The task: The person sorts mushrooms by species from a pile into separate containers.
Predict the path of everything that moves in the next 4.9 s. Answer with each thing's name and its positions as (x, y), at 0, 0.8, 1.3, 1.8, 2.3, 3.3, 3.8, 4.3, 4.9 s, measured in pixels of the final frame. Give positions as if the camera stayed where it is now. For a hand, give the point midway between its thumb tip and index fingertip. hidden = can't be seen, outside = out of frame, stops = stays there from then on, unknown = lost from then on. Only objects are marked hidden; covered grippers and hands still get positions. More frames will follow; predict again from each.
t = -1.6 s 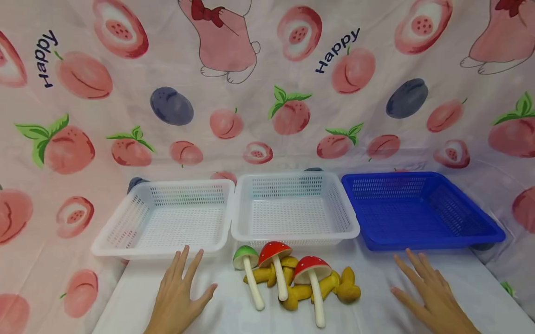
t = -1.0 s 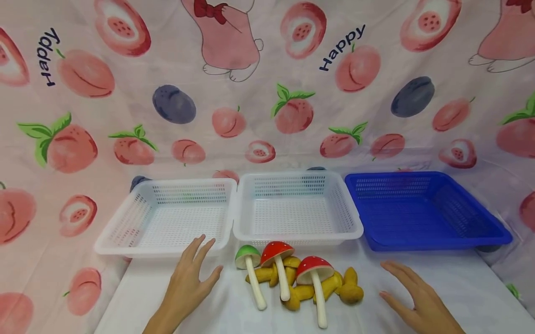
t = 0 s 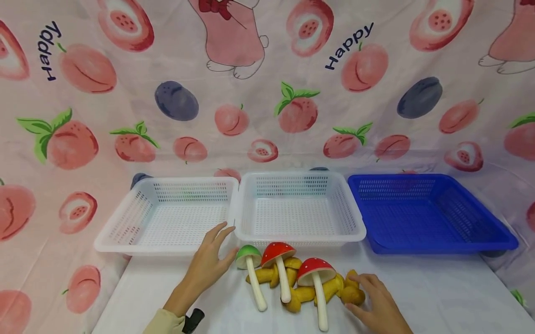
small yellow mushroom: (352, 289) (358, 286) (373, 276) (387, 261) (396, 239) (389, 221) (384, 220) (383, 222) (379, 228)
right hand: (345, 289) (352, 290) (367, 280) (383, 265) (395, 245) (389, 225) (385, 223) (384, 226) (381, 229)

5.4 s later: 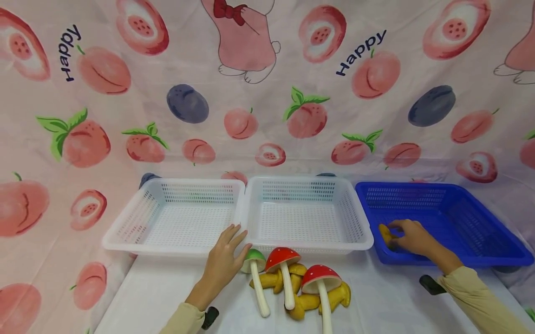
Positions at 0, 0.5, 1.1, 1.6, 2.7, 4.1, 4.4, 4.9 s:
thick-stemmed yellow mushroom: (337, 297) (337, 297) (337, 297) (337, 297) (337, 297) (347, 294) (353, 293) (366, 289)
right hand: (389, 235) (390, 234) (388, 244) (378, 255) (350, 282) (349, 287) (355, 287) (370, 280)

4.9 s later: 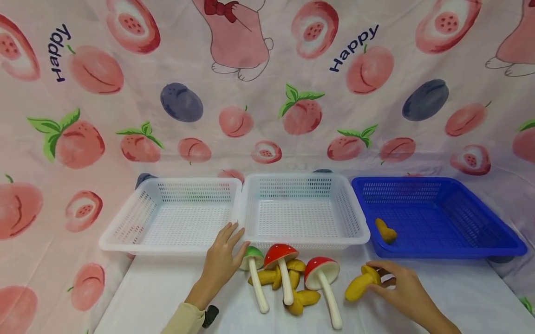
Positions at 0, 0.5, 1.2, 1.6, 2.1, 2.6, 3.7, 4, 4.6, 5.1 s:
thick-stemmed yellow mushroom: (363, 283) (376, 270) (393, 251) (403, 242) (409, 234) (413, 232) (411, 236) (416, 243) stops
right hand: (367, 275) (380, 262) (397, 244) (408, 236) (415, 229) (418, 225) (415, 231) (416, 229) (414, 230) (408, 230)

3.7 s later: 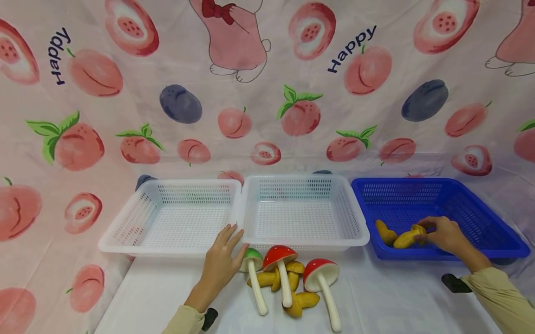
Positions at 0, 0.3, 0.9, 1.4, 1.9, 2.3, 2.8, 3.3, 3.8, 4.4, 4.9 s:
right hand: (416, 232) (416, 231) (415, 231) (408, 232) (390, 235) (376, 246) (356, 260) (338, 272) (324, 282) (310, 295) (303, 308)

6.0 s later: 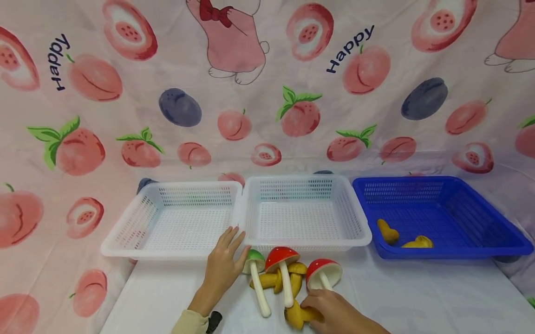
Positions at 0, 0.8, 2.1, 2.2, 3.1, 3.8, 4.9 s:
yellow mushroom with pointed cap: (302, 315) (317, 311) (359, 264) (362, 262) (387, 236) (403, 222) (402, 227)
right hand: (304, 318) (319, 313) (362, 268) (366, 265) (391, 241) (404, 227) (407, 230)

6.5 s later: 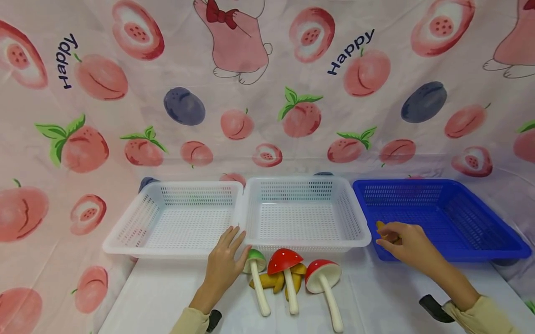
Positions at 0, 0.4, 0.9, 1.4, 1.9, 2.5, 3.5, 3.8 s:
right hand: (378, 238) (357, 243) (331, 253) (308, 265) (299, 271) (292, 273) (298, 263) (300, 258)

